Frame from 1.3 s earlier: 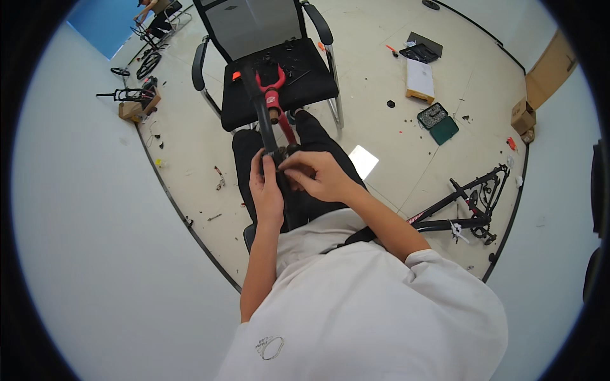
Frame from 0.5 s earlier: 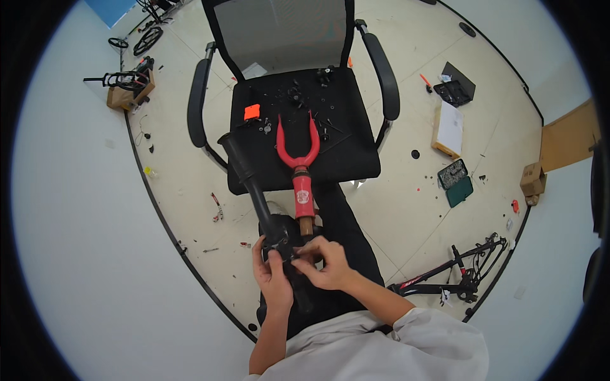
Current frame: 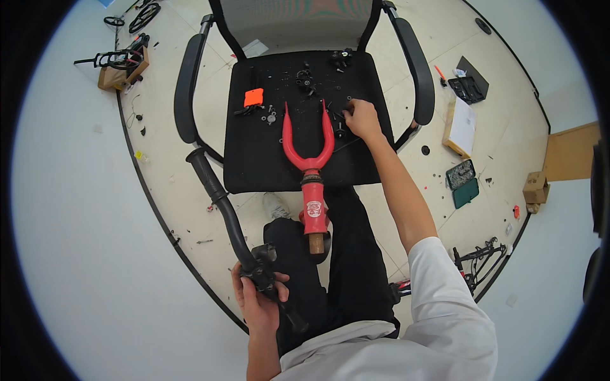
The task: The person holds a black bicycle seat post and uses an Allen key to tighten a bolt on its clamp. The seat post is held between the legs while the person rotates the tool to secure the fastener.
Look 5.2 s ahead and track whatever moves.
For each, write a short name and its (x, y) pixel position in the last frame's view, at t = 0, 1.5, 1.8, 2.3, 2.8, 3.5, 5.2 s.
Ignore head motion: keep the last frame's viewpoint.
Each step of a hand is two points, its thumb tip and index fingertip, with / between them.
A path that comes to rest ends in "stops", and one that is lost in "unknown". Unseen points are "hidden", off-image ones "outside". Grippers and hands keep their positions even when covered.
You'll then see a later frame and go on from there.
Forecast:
black handlebar with stem clamp: (257, 271) (294, 263) (298, 261) (294, 261) (289, 260) (286, 254) (284, 261)
small metal bolt: (345, 110) (296, 262) (299, 259) hidden hidden hidden hidden
left hand: (237, 277)/(243, 256) (307, 275)/(285, 258) (309, 271)/(290, 255) (306, 271)/(287, 256) (300, 267)/(284, 254) (296, 266)/(279, 253) (294, 268)/(277, 254)
right hand: (346, 111)/(349, 108) (300, 264)/(304, 261) (304, 261)/(313, 259) (306, 264)/(306, 257) (299, 266)/(300, 257) (458, 353)/(432, 338) outside

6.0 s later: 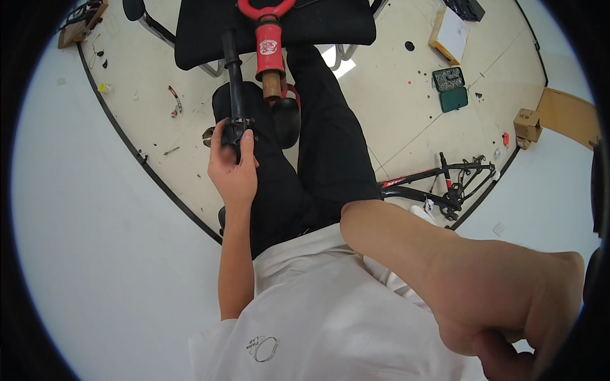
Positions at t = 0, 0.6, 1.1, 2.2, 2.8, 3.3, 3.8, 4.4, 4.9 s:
black handlebar with stem clamp: (236, 126) (236, 126) hidden (238, 128) (240, 129) (246, 134) (249, 122) stops
small metal bolt: hidden hidden hidden hidden hidden outside (328, 74) (255, 137) (253, 136)
right hand: (516, 374)/(520, 345) (521, 371)/(522, 346) (528, 366)/(529, 345) (376, 30)/(368, 54) (329, 47)/(337, 54) outside (322, 78)/(331, 73) (261, 142)/(259, 132) (259, 139)/(263, 134)

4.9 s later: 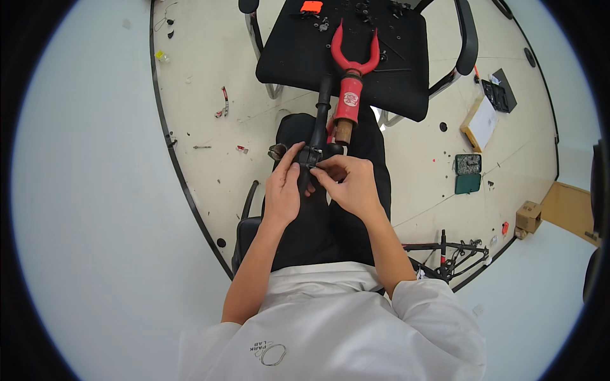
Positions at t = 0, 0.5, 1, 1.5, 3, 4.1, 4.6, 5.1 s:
black handlebar with stem clamp: (311, 155) (313, 155) (313, 153) (310, 158) (336, 270) (321, 282) (321, 278) (325, 283)
black Allen key: (393, 70) (393, 70) (393, 70) (393, 70) (389, 297) (359, 328) (367, 329) (367, 339)
left hand: (296, 165)/(304, 146) (299, 163)/(307, 146) (296, 160)/(304, 145) (316, 171)/(301, 148) (339, 281)/(341, 255) (325, 293)/(322, 267) (325, 289)/(326, 264) (334, 292)/(327, 272)
right hand: (318, 170)/(321, 168) (322, 162)/(331, 162) (319, 168)/(324, 166) (401, 84)/(404, 86) (363, 290)/(369, 283) (347, 313)/(347, 319) (354, 320)/(385, 321) (341, 329)/(348, 330)

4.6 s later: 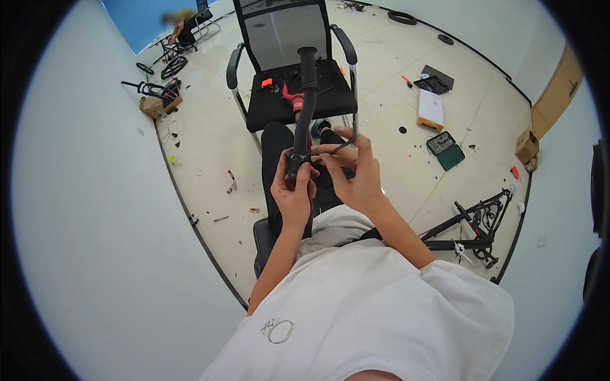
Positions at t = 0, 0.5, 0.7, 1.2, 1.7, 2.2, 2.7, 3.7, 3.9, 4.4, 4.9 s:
black Allen key: (338, 149) (347, 160) (348, 164) (337, 164) (349, 170) (352, 165) (350, 148) (351, 175) (352, 172) (359, 178) (354, 178)
left hand: (305, 163)/(299, 148) (317, 170)/(301, 150) (317, 168)/(301, 149) (317, 168)/(301, 149) (319, 171)/(300, 152) (317, 176)/(288, 155) (305, 176)/(289, 155) (304, 172)/(292, 154) (304, 172)/(293, 152) (310, 174)/(297, 155) (306, 175)/(293, 157)
right hand: (328, 155)/(341, 130) (323, 166)/(327, 161) (324, 166)/(328, 161) (325, 165)/(324, 163) (318, 166)/(331, 160) (323, 169)/(325, 163) (324, 159)/(325, 155) (319, 171)/(327, 172) (320, 168)/(327, 173) (328, 161)/(328, 178) (317, 168)/(322, 172)

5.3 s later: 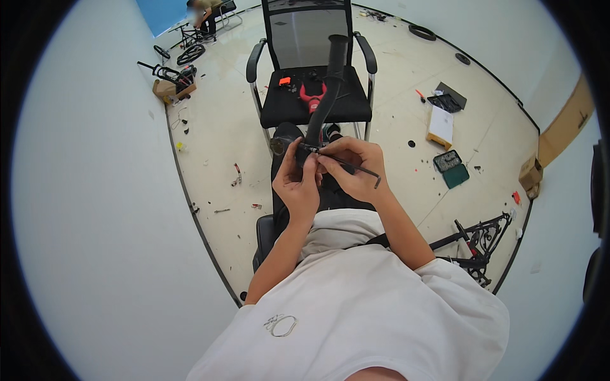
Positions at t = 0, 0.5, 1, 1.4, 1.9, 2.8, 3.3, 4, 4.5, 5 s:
black handlebar with stem clamp: (310, 149) (310, 159) (316, 158) (313, 162) (300, 160) (321, 161) (321, 163) (321, 164) (314, 163) (326, 162)
black Allen key: (354, 166) (356, 169) (359, 175) (351, 187) (336, 185) (354, 187) (366, 175) (366, 176) (354, 183) (363, 186)
left hand: (311, 158)/(302, 140) (314, 168)/(302, 151) (325, 167)/(310, 151) (320, 171)/(305, 155) (306, 165)/(294, 150) (324, 172)/(310, 153) (317, 172)/(311, 153) (325, 173)/(313, 156) (316, 173)/(306, 155) (325, 174)/(315, 156)
right hand: (325, 161)/(326, 156) (326, 163)/(329, 167) (331, 159)/(335, 171) (317, 169)/(330, 171) (319, 181)/(317, 170) (328, 172)/(337, 174) (337, 166)/(342, 173) (337, 165)/(340, 170) (330, 177)/(330, 172) (338, 169)/(340, 186)

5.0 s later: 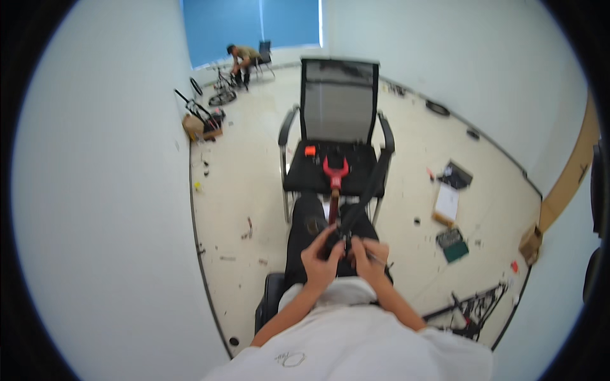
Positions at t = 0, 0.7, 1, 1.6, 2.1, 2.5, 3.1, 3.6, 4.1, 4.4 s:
black handlebar with stem clamp: (343, 232) (335, 233) (319, 230) (331, 237) (333, 236) (336, 239) stops
left hand: (341, 243)/(335, 226) (336, 239)/(331, 229) (318, 233)/(315, 224) (324, 240)/(324, 229) (328, 241)/(327, 229) stops
right hand: (352, 240)/(352, 254) (344, 250)/(350, 249) (346, 252)/(344, 247) (346, 248)/(344, 242) (345, 247)/(349, 246) (345, 247)/(351, 249) (345, 247)/(351, 249) (342, 252)/(346, 246) (348, 246)/(353, 252) (345, 251)/(348, 247)

